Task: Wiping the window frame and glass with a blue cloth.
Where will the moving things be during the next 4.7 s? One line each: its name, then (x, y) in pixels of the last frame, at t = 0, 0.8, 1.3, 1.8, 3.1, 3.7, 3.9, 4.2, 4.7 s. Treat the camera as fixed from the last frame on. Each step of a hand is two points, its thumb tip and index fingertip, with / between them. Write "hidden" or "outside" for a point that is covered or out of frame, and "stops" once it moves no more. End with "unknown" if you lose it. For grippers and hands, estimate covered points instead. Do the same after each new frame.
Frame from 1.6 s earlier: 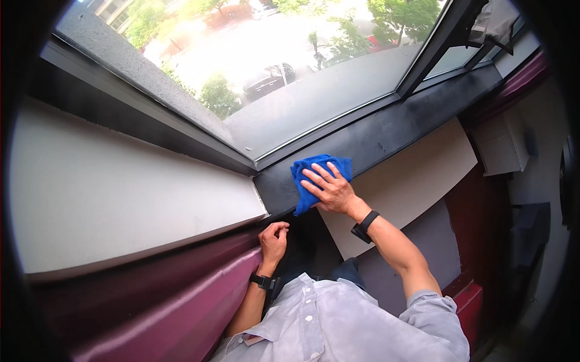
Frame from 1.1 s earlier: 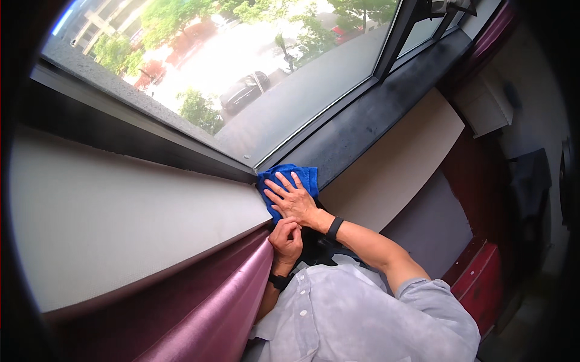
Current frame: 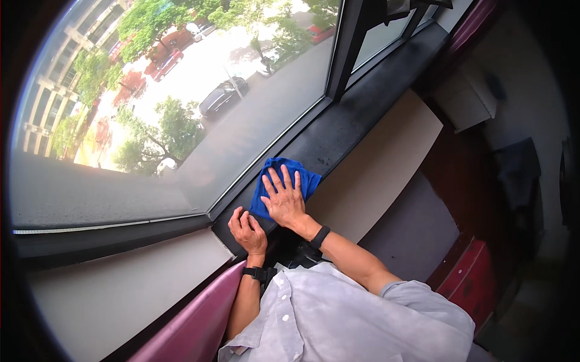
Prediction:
blue cloth: (283, 186) (354, 119) (286, 194) (334, 119) (293, 158) (318, 127) (274, 178) (239, 219) (237, 218)
left hand: (251, 217)/(248, 212) (255, 218)/(251, 213) (254, 219)/(250, 214) (257, 218)/(253, 213) (273, 203)/(271, 196) (269, 206)/(269, 203) (250, 223)/(251, 220) (237, 237)/(238, 237) (239, 237)/(238, 238)
right hand: (266, 198)/(268, 176) (336, 116)/(349, 104) (275, 209)/(270, 190) (332, 108)/(341, 102) (283, 163)/(288, 145) (308, 132)/(317, 117) (266, 183)/(269, 164) (234, 229)/(225, 214) (234, 232)/(223, 224)

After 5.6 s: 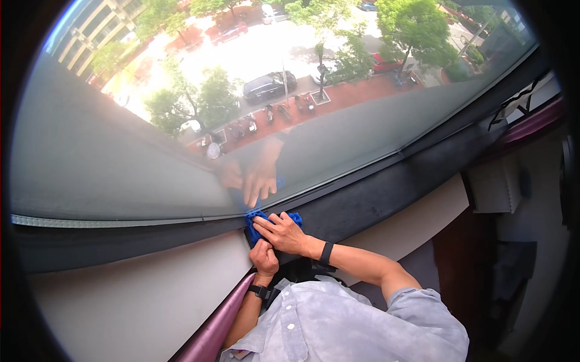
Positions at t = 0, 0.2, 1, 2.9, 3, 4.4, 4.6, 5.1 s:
blue cloth: (272, 226) (274, 226) (400, 171) (285, 220) (288, 219) (525, 59) (523, 59) (466, 108)
left hand: (269, 247)/(271, 248) (266, 247)/(268, 247) (278, 237)/(279, 237) (269, 230)/(273, 230) (268, 230)/(272, 230) (272, 226)/(275, 226) stops
right hand: (266, 239)/(256, 226) (267, 237)/(256, 222) (401, 173)/(399, 156) (274, 225)/(273, 212) (280, 222)/(278, 210) unknown

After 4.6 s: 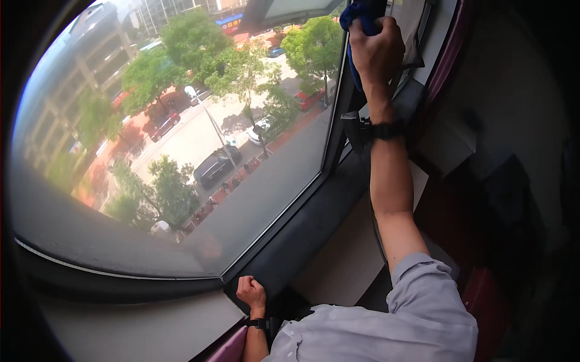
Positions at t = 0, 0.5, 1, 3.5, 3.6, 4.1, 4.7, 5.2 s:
blue cloth: (362, 25) (346, 104) (334, 142) (50, 288) hidden (88, 276) (207, 281) (114, 286)
left hand: (249, 280)/(252, 279) (251, 280)/(253, 279) (249, 281)/(252, 281) (276, 275)/(269, 272) (272, 275)/(271, 277) (272, 274)/(270, 275) (271, 276)/(271, 276) (271, 281)/(270, 281)
right hand: (355, 19)/(375, 23) (342, 99)/(355, 102) (332, 139)/(343, 141) (64, 298)/(43, 267) unknown

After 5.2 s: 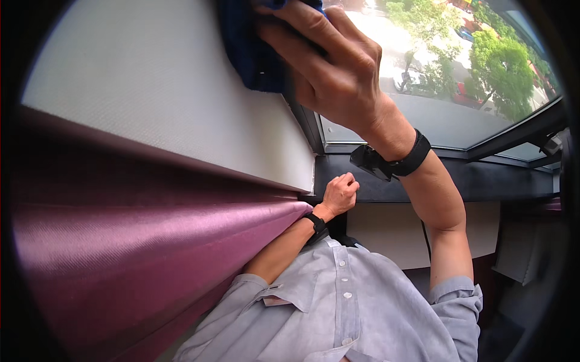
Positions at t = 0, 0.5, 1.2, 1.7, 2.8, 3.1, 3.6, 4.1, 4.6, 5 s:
blue cloth: (258, 41) (324, 162) outside hidden hidden hidden hidden hidden (330, 72) outside
left hand: (353, 190)/(354, 190) (335, 204)/(337, 203) (351, 190)/(353, 191) (342, 187)/(344, 188) (340, 193)/(342, 194) (345, 192)/(347, 193) (350, 194)/(352, 195) (349, 193)/(351, 194) (346, 193)/(347, 192) (363, 113)/(369, 101)
right hand: (296, 48)/(271, 35) (328, 172)/(324, 167) (470, 32)/(498, 14) unknown

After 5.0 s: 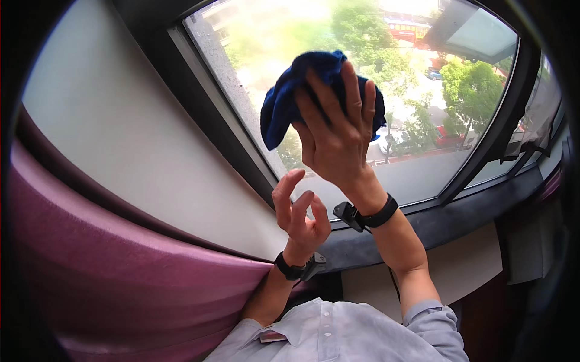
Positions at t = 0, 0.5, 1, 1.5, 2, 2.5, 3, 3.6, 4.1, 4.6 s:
blue cloth: (317, 98) (380, 151) (393, 60) (367, 138) (465, 55) (458, 162) (409, 197) (441, 124) (433, 157) (366, 214)
left hand: (313, 198)/(312, 191) (296, 134)/(288, 103) (286, 146)/(273, 119) (292, 141)/(286, 117) (288, 139)/(287, 119) (287, 136)/(287, 120) (287, 134)/(287, 119) (282, 133)/(278, 121) (286, 137)/(282, 122) (299, 196)/(303, 187)
right hand: (298, 119)/(292, 98) (353, 163)/(372, 131) (370, 48)/(400, 18) (337, 145)/(361, 119) (447, 40)/(455, 29) (455, 154)/(463, 149) (421, 189)/(415, 189) (418, 129)/(442, 120) (405, 159)/(414, 151) (374, 220)/(362, 216)

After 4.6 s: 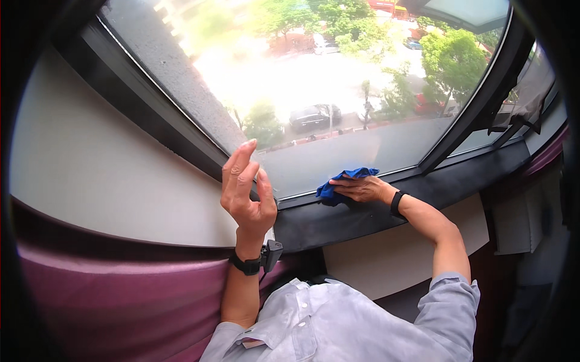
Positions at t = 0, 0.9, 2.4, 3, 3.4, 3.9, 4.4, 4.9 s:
blue cloth: (344, 185) (267, 172) (328, 202) (429, 269) (447, 197) (334, 218) (463, 139) (487, 88)
left hand: (261, 172)/(264, 162) (316, 223)/(316, 218) (303, 224)/(305, 224) stops
right hand: (353, 191)/(340, 188) (264, 187)/(255, 178) (312, 214)/(319, 202) (433, 259)/(438, 264) (442, 202)/(450, 203) (319, 231)/(321, 218) (463, 130)/(477, 130) (481, 89)/(490, 82)

